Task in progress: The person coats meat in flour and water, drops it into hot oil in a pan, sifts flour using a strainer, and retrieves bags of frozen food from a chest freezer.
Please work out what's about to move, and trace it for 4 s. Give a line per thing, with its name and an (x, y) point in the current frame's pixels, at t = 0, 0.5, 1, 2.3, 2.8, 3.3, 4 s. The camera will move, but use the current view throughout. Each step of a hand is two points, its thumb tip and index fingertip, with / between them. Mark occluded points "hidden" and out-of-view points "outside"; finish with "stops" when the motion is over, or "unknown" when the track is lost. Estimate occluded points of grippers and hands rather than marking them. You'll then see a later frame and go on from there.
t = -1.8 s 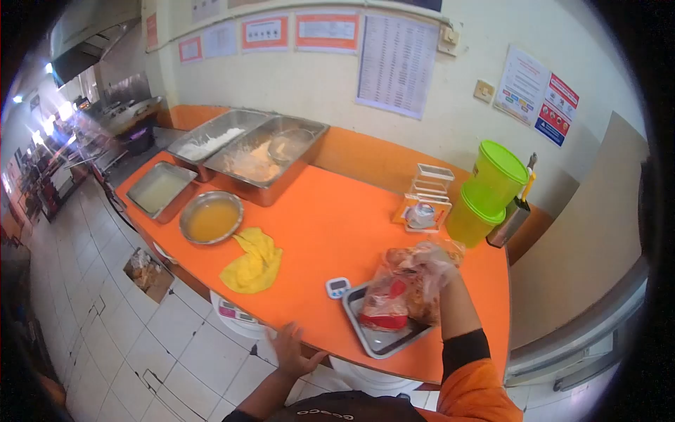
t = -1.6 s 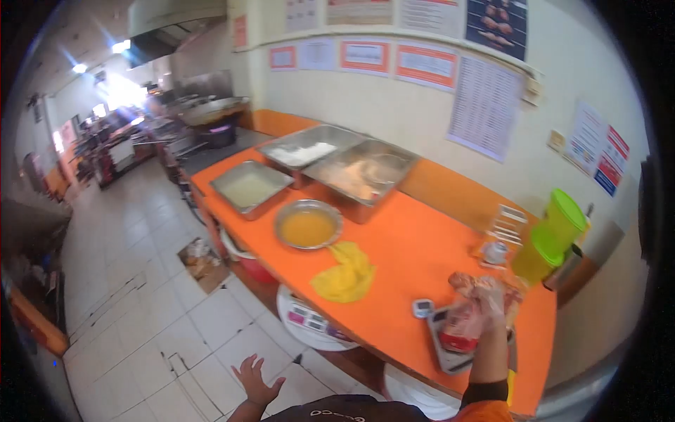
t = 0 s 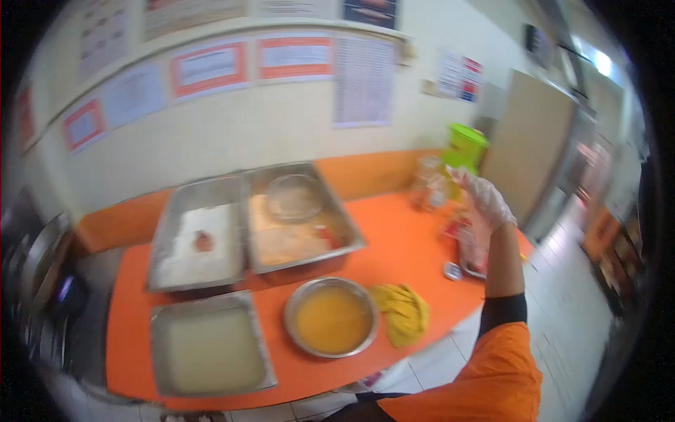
shallow steel pan of cloudy water: (211, 348) (211, 348) (211, 348) (203, 352) (169, 352) (128, 357) (124, 357)
deep steel pan of white flour: (200, 236) (200, 236) (200, 236) (200, 236) (200, 236) (200, 236) (198, 278)

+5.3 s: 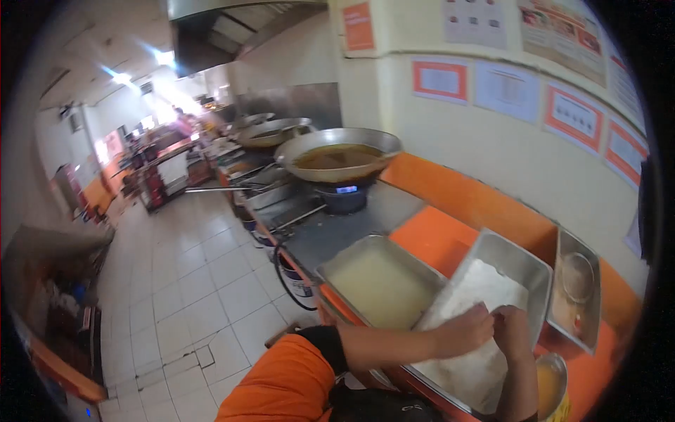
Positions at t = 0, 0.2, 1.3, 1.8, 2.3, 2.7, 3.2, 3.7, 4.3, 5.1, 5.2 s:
left hand: (482, 334)/(485, 327) (481, 344)/(490, 330) (482, 321)/(486, 321) (468, 301)/(476, 308) (469, 299)/(480, 305) (479, 300)/(489, 311) (466, 296)/(495, 299) (461, 310)/(474, 313) (449, 306)/(455, 305) (486, 348)/(477, 343) (486, 349)/(481, 344)
right hand: (496, 318)/(496, 318) (494, 315)/(496, 314) (479, 338)/(486, 339) (473, 348)/(474, 351) (468, 356)/(473, 359) (465, 348)/(465, 346) (458, 352)/(461, 346) (444, 362)/(446, 359) (458, 382)/(461, 382) (488, 340)/(488, 338) (486, 348)/(487, 344)

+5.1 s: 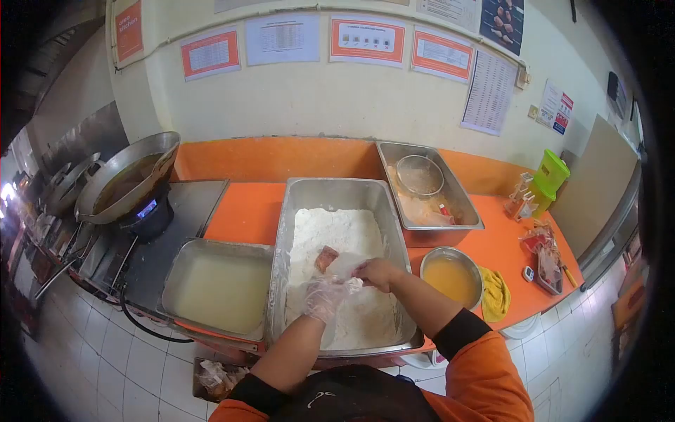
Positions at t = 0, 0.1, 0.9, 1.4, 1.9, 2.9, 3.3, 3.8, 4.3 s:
left hand: (354, 287)/(343, 287) (356, 288)/(348, 285) (366, 295)/(362, 294) (309, 272)/(298, 262) (354, 279)/(342, 265) (348, 281)/(340, 274) (348, 285)/(343, 277) (345, 286)/(334, 275) (348, 287)/(342, 283)
right hand: (351, 278)/(351, 276) (356, 286)/(355, 282) (370, 236)/(345, 243) (341, 285)/(341, 276) (363, 231)/(326, 256) (347, 250)/(335, 251) (337, 256)/(323, 256) (366, 230)/(335, 243) (360, 233)/(335, 246)

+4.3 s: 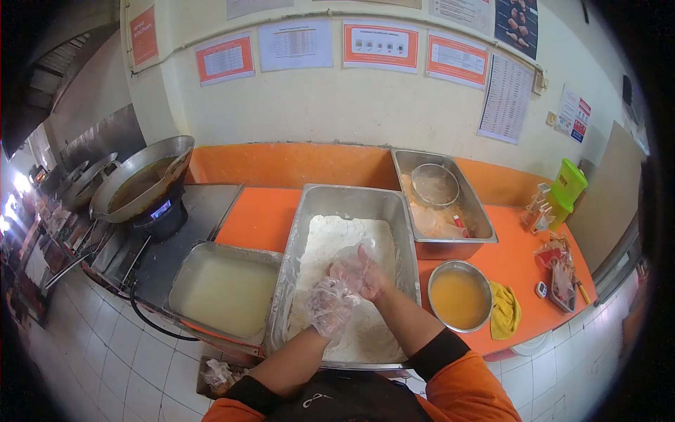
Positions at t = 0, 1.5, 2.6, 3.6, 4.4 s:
raw chicken piece: (316, 274) (316, 274) (328, 264) (306, 257) (323, 288)
left hand: (351, 299)/(345, 294) (298, 275)/(297, 281) (324, 299)/(321, 291) (313, 280)/(313, 275) (286, 267)/(287, 264)
right hand: (367, 244)/(341, 256) (342, 303)/(334, 299) (335, 288)/(338, 280) (327, 283)/(336, 283) (343, 332)/(343, 329)

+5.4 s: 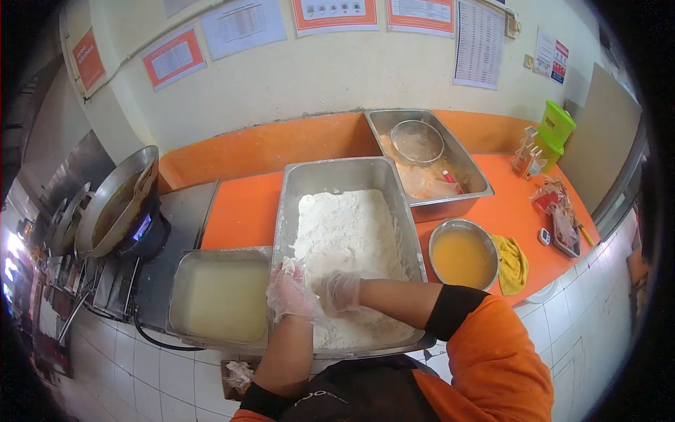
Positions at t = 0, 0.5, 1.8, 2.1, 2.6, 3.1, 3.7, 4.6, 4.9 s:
raw chicken piece: hidden hidden hidden (359, 322) (233, 294) (234, 299) (247, 271) (363, 308) (358, 304)
left hand: (286, 264)/(284, 261) (286, 264)/(284, 261) (177, 366)/(177, 356) (178, 412)/(177, 408) outside outside (219, 346)/(217, 339) (334, 302)/(324, 300) (348, 322)/(338, 311)
right hand: (326, 304)/(324, 296) (334, 309)/(331, 302) (353, 332)/(356, 323) (341, 327)/(344, 319) (240, 293)/(236, 293) (241, 297)/(240, 296) (253, 272)/(270, 276) (326, 276)/(319, 261) (361, 301)/(360, 298)

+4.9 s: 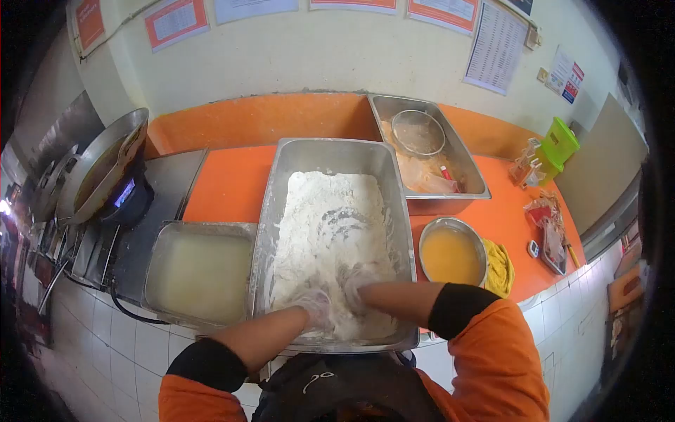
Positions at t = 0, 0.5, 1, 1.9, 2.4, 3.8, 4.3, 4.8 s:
left hand: (330, 312)/(320, 298) (327, 314)/(317, 294) (326, 320)/(317, 307) (317, 278)/(315, 271) (307, 303)/(304, 299) (325, 287)/(333, 281) (317, 288)/(316, 285) (307, 291)/(305, 289)
right hand: (344, 290)/(343, 286) (355, 273)/(357, 264) (330, 318)/(335, 311) (340, 280)/(340, 271) (347, 291)/(340, 285) (331, 323)/(332, 321) (339, 272)/(341, 267) (343, 294)/(338, 287)

